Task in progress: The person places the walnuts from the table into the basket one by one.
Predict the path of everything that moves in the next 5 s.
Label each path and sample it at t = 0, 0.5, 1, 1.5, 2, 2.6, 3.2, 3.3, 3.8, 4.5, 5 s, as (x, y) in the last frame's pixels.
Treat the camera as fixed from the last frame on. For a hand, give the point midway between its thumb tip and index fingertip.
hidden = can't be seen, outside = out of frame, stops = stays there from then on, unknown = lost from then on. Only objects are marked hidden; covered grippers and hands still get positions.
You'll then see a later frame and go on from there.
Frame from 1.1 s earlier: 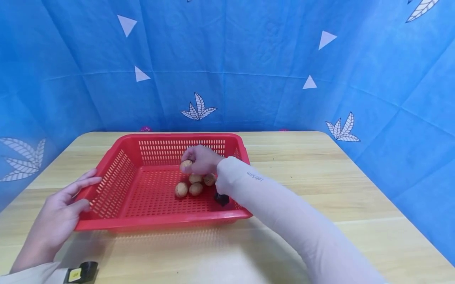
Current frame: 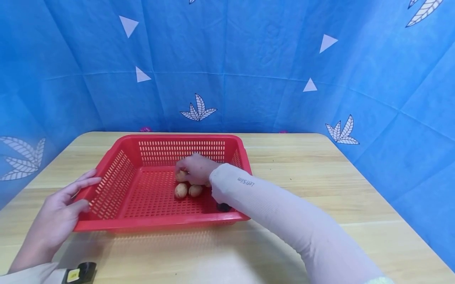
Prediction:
brown walnut: hidden hidden (270, 190) (270, 190) (269, 190) (268, 172) (248, 143) (241, 141) (212, 133) (191, 152) (182, 169)
right hand: (173, 183) (170, 167) (213, 131) (259, 166) (263, 191) (262, 172) (243, 140) (237, 138) (208, 129) (184, 151) (172, 172)

